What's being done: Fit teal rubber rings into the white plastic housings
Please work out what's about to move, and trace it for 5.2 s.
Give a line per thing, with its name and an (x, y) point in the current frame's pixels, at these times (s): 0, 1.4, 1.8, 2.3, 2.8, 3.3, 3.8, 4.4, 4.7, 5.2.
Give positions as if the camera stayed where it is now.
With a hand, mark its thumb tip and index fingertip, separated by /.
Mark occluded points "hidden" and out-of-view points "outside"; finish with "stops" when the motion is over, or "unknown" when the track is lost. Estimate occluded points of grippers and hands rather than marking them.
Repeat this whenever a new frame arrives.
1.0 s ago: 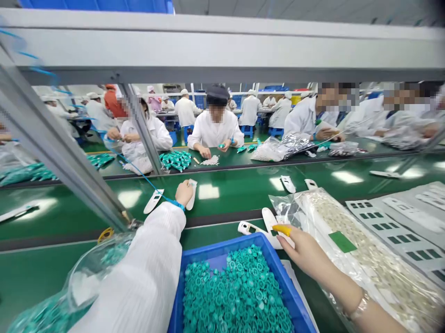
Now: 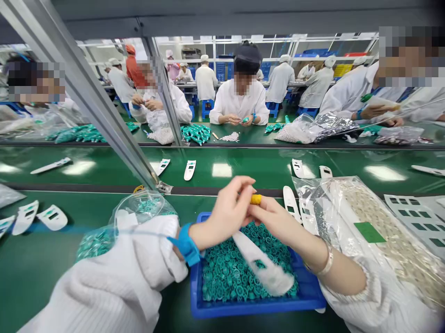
white plastic housing: (263, 264) hidden (238, 228) (245, 246) (240, 253) (237, 245) (235, 242) (212, 174) (202, 165) (189, 165)
white plastic housing: (298, 168) (298, 168) (298, 168) (298, 168) (298, 168) (298, 168) (298, 168) (298, 168) (298, 168) (228, 156)
teal rubber ring: hidden hidden (260, 227) (260, 219) (247, 218) (243, 216) (244, 218) (215, 162) (205, 161) (191, 161)
right hand: (245, 206)/(236, 215) (242, 246)/(241, 249) (261, 225)/(249, 219) (269, 223)/(261, 220) (258, 222)/(248, 220) (254, 223)/(248, 214) (255, 222)/(246, 207) (258, 214)/(251, 198) (254, 221)/(245, 213) (244, 232)/(235, 233)

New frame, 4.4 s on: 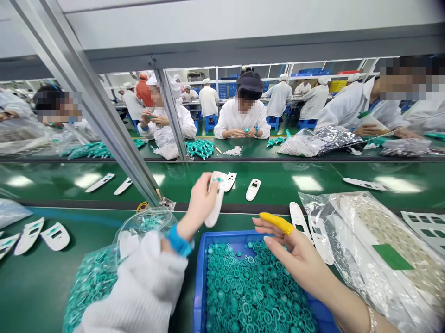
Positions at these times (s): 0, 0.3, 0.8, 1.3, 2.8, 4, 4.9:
white plastic housing: (216, 197) (205, 181) (129, 186) stops
white plastic housing: (229, 181) (229, 181) (231, 171) (247, 191) (249, 299) (253, 298) (257, 264)
white plastic housing: (253, 189) (253, 189) (253, 189) (248, 193) (237, 226) stops
teal rubber ring: (218, 179) (208, 179) (194, 178) stops
left hand: (217, 184)/(217, 182) (208, 175)/(205, 173) (227, 180)/(223, 176) (244, 199)/(243, 193) (284, 281)/(274, 244) (263, 257)/(272, 255) (263, 264)/(263, 254)
right hand: (264, 237)/(255, 218) (260, 243)/(250, 233) (249, 255)/(239, 255) (250, 249)/(243, 247) (277, 253)/(264, 242) (284, 267)/(275, 248) (269, 261)/(262, 271)

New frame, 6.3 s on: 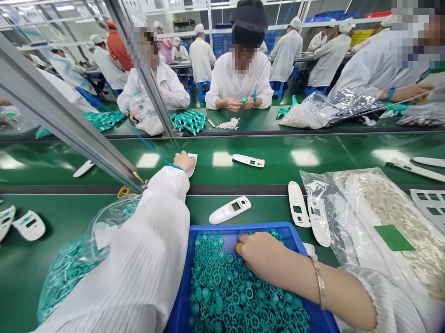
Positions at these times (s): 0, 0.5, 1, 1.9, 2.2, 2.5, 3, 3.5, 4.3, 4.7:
white plastic housing: (191, 165) (72, 176) stops
white plastic housing: (248, 161) (244, 154) (267, 223) (286, 282) (281, 279) (278, 280) (279, 277) (280, 274) (290, 269) (289, 274)
teal rubber ring: (198, 153) (189, 158) (189, 158) (189, 158) (189, 158) (189, 158) (189, 158) hidden hidden hidden
teal rubber ring: hidden hidden (306, 208) (307, 239) (298, 234) (296, 236) (288, 233) (292, 236) (305, 246) (309, 253)
left hand: (194, 156)/(186, 154) (249, 164)/(246, 160) (280, 215)/(266, 200) (279, 244)/(288, 217) (278, 244)/(285, 217) (277, 247)/(285, 220) (274, 238)/(283, 221) (282, 228)/(297, 217) (278, 228)/(281, 218) (279, 228)/(279, 225)
right hand: (251, 255)/(248, 258) (252, 254)/(247, 255) (290, 212)/(292, 202) (289, 221)/(278, 212) (279, 220)/(275, 214) (282, 221)/(280, 221) (277, 223)/(274, 221) (278, 220)/(281, 225) (292, 228)/(293, 229) (289, 227)/(285, 219)

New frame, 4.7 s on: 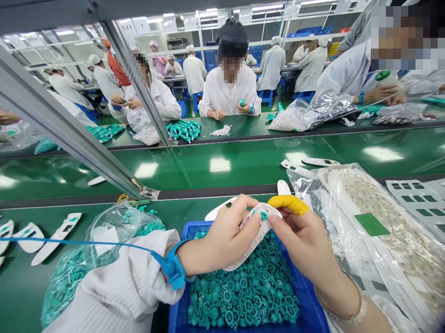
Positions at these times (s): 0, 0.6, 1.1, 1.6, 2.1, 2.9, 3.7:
white plastic housing: (220, 210) (220, 210) (220, 210) (220, 210) (224, 190) hidden (252, 215)
white plastic housing: (253, 235) (250, 237) (207, 167) (72, 178) stops
teal rubber ring: (262, 216) (260, 216) (210, 156) (190, 163) stops
teal rubber ring: hidden hidden hidden hidden (253, 219) (251, 205) (254, 207)
left hand: (260, 215)/(261, 214) (261, 221)/(261, 212) (213, 159)/(213, 156) (221, 176)/(216, 168) (230, 189)/(235, 189) (262, 209)/(269, 221) (253, 211)/(256, 200)
right hand: (268, 214)/(265, 207) (265, 221)/(261, 210) (249, 220)/(241, 220) (243, 250)/(236, 254) (258, 224)/(256, 224) (264, 207)/(259, 202) (261, 208)/(257, 197)

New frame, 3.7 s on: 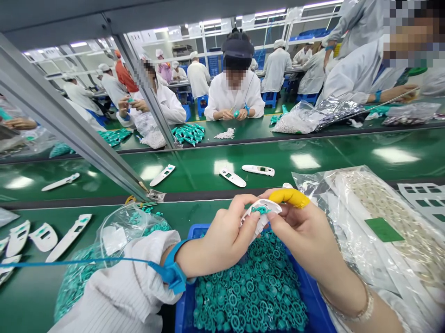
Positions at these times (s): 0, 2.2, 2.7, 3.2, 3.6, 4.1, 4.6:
white plastic housing: (257, 218) (115, 177) stops
white plastic housing: (233, 178) (203, 189) (193, 218) hidden hidden (224, 266) hidden
teal rubber ring: (259, 210) (71, 176) (71, 176) hidden hidden hidden hidden
teal rubber ring: hidden hidden hidden hidden (247, 241) (245, 211) (243, 220)
left hand: (258, 214)/(260, 204) (240, 190)/(238, 181) (250, 228)/(244, 202) (259, 229)/(251, 211) (260, 226)/(251, 214) (263, 245)/(253, 199) (264, 239)/(263, 207)

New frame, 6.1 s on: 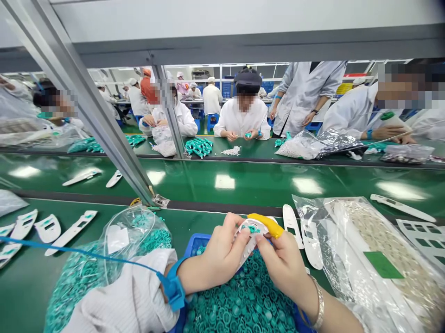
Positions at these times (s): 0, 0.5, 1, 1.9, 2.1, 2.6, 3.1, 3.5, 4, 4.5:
white plastic housing: (249, 238) (211, 183) (185, 186) stops
white plastic housing: (260, 225) (260, 225) (260, 220) (248, 263) (246, 281) (245, 276) (246, 275) (252, 265) (255, 261) (258, 259)
teal rubber ring: (252, 229) (216, 202) (190, 182) (190, 182) (190, 182) (190, 182) (190, 182) (190, 182) (190, 182) hidden
teal rubber ring: hidden hidden hidden (270, 253) (262, 246) (257, 247) (254, 248) (252, 248) (257, 250) (260, 252)
left hand: (248, 232)/(248, 233) (216, 174)/(213, 174) (259, 229)/(263, 214) (253, 289)/(262, 241) (263, 299)/(268, 250) (264, 261)/(271, 248) (257, 249)/(269, 253) (256, 251)/(266, 250) (253, 249)/(252, 252) (255, 253)/(253, 248)
right hand: (255, 235)/(249, 242) (266, 267)/(257, 267) (263, 278)/(258, 284) (270, 257)/(272, 247) (269, 253)/(267, 243) (266, 256)/(263, 247) (265, 260)/(258, 252) (263, 255)/(265, 247) (259, 254)/(251, 254) (266, 259)/(252, 257)

